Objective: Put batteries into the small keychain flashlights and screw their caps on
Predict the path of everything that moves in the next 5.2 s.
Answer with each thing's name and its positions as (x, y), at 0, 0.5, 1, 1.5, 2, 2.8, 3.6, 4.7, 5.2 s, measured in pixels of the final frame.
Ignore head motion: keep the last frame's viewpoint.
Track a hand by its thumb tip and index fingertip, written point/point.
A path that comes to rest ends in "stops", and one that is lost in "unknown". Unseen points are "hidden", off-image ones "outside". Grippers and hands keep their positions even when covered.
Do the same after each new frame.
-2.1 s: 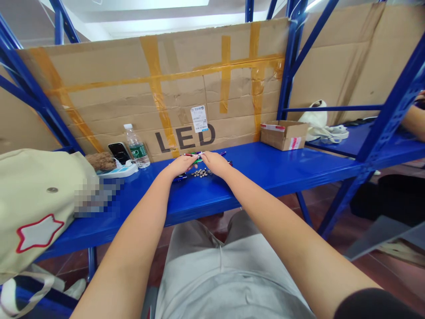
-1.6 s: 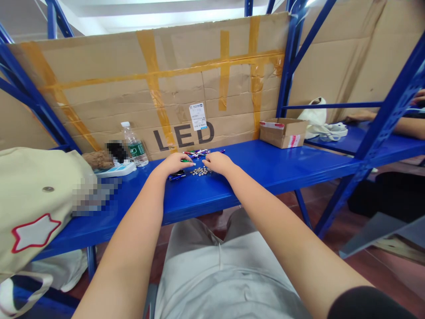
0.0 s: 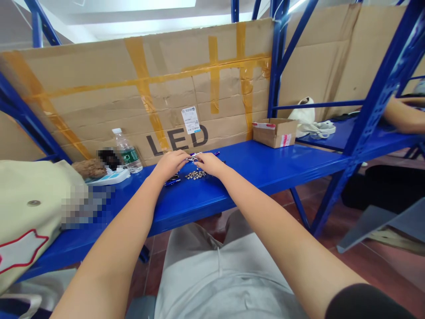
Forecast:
silver keychain flashlight: (191, 159) (193, 157) (193, 157) (193, 159) (192, 159) (193, 157) (173, 165) hidden hidden
left hand: (187, 160)/(191, 158) (188, 158)/(193, 155) (190, 158)/(194, 156) (193, 164)/(197, 162) (192, 162)/(194, 158) (192, 156)/(191, 165) (177, 167)/(179, 166) (184, 148)/(184, 147) (190, 149)/(188, 150)
right hand: (194, 163)/(195, 163) (198, 159)/(200, 161) (197, 156)/(197, 162) (203, 146)/(200, 155) (203, 148)/(204, 159) (198, 151)/(199, 160) (197, 168)/(202, 172) (197, 154)/(198, 152) (190, 154)/(189, 156)

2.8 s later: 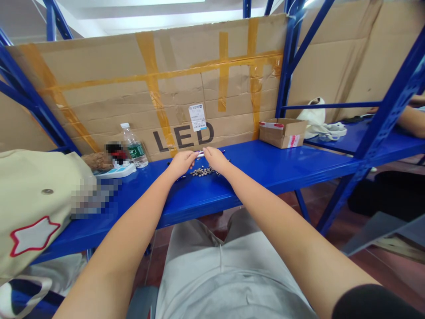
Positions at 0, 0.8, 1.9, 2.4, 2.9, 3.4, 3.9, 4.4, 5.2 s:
silver keychain flashlight: (199, 154) (179, 161) hidden hidden hidden hidden hidden hidden hidden
left hand: (198, 152)/(197, 162) (183, 163)/(184, 163) (189, 145)/(190, 144) (196, 146)/(195, 147) (197, 144)/(197, 145) (198, 153)/(200, 149) (194, 151)/(197, 147) (195, 154)/(199, 149) (198, 155)/(202, 154)
right hand: (204, 148)/(205, 157) (203, 165)/(207, 170) (203, 151)/(204, 149) (196, 151)/(195, 153) (203, 143)/(202, 148) (199, 143)/(200, 152) (196, 150)/(200, 156) (198, 151)/(201, 157) (202, 153)/(203, 154)

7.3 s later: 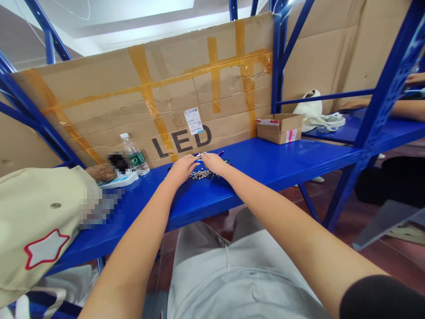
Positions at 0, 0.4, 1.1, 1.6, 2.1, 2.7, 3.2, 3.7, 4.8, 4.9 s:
blue keychain flashlight: (197, 159) (197, 160) (193, 171) (192, 173) (175, 168) hidden hidden hidden hidden hidden
left hand: (199, 163)/(201, 161) (199, 163)/(200, 161) (199, 174)/(201, 174) (197, 176)/(199, 175) (177, 169)/(179, 167) (174, 170)/(179, 170) (174, 172)/(177, 175) unknown
right hand: (202, 154)/(200, 163) (200, 154)/(200, 161) (198, 166)/(200, 170) (199, 169)/(204, 174) (205, 172)/(208, 174) (197, 177)/(203, 176) (200, 178)/(204, 177) (200, 165)/(203, 167) (197, 163)/(200, 162) (197, 164)/(201, 162)

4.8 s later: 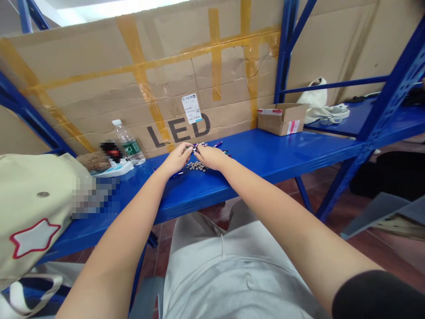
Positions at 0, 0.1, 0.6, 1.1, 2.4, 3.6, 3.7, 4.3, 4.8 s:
dark purple keychain flashlight: (193, 148) (193, 148) (195, 146) (191, 153) (193, 151) (174, 159) (176, 161) hidden hidden
left hand: (191, 148)/(194, 149) (192, 147)/(193, 149) (193, 148)/(193, 151) (196, 155)/(196, 151) (198, 154)/(195, 157) (176, 161)/(180, 159) (176, 162)/(181, 162) (194, 154)/(191, 153) (194, 146)/(197, 146)
right hand: (194, 153)/(197, 152) (194, 154)/(198, 153) (196, 146)/(196, 154) (219, 146)/(220, 147) (194, 145)/(195, 153) (206, 154)/(208, 157) (207, 156)/(208, 157) (206, 145)/(207, 151) (203, 145)/(204, 146)

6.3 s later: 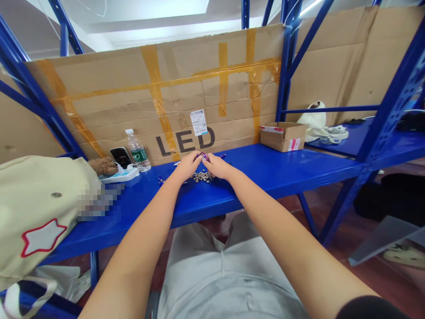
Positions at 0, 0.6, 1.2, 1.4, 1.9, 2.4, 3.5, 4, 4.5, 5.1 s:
purple keychain flashlight: (202, 156) (202, 157) (205, 158) (208, 162) (206, 161) (207, 160) (200, 163) (198, 169) (194, 169) (199, 159)
left hand: (202, 157)/(204, 158) (203, 158)/(204, 161) (208, 161)/(210, 163) (210, 164)/(211, 163) (208, 163)/(209, 161) (207, 163)/(211, 159) (204, 161)/(202, 172) (202, 173)/(202, 173) (196, 173)/(201, 171) (194, 161)/(198, 155)
right hand: (202, 159)/(204, 163) (205, 161)/(208, 160) (211, 150)/(207, 157) (218, 147)/(215, 152) (213, 150)/(212, 162) (210, 153)/(208, 163) (203, 160)/(205, 165) (205, 167)/(208, 171) (214, 167)/(216, 168) (205, 163)/(206, 167)

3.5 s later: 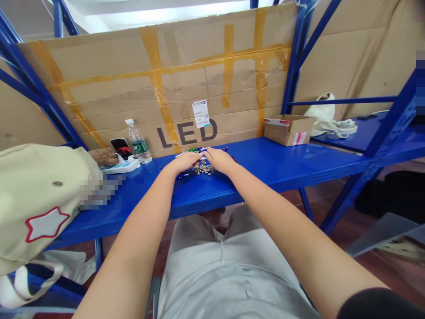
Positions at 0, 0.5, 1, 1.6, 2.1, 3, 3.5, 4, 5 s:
purple keychain flashlight: (202, 155) (200, 161) (196, 161) (201, 151) (198, 154) (200, 150) hidden hidden hidden
left hand: (206, 153)/(204, 164) (204, 165)/(204, 166) (198, 165)/(202, 164) (195, 153)/(200, 147) (197, 152)/(197, 147) (191, 156)/(192, 154) (190, 155)/(189, 155) (194, 154)/(193, 154) (193, 142)/(194, 153)
right hand: (205, 152)/(206, 157) (207, 159)/(209, 163) (215, 160)/(218, 161) (207, 156)/(208, 159) (197, 161)/(197, 154) (212, 149)/(207, 145) (213, 148)/(209, 144) (212, 149)/(208, 143) (206, 154)/(208, 155)

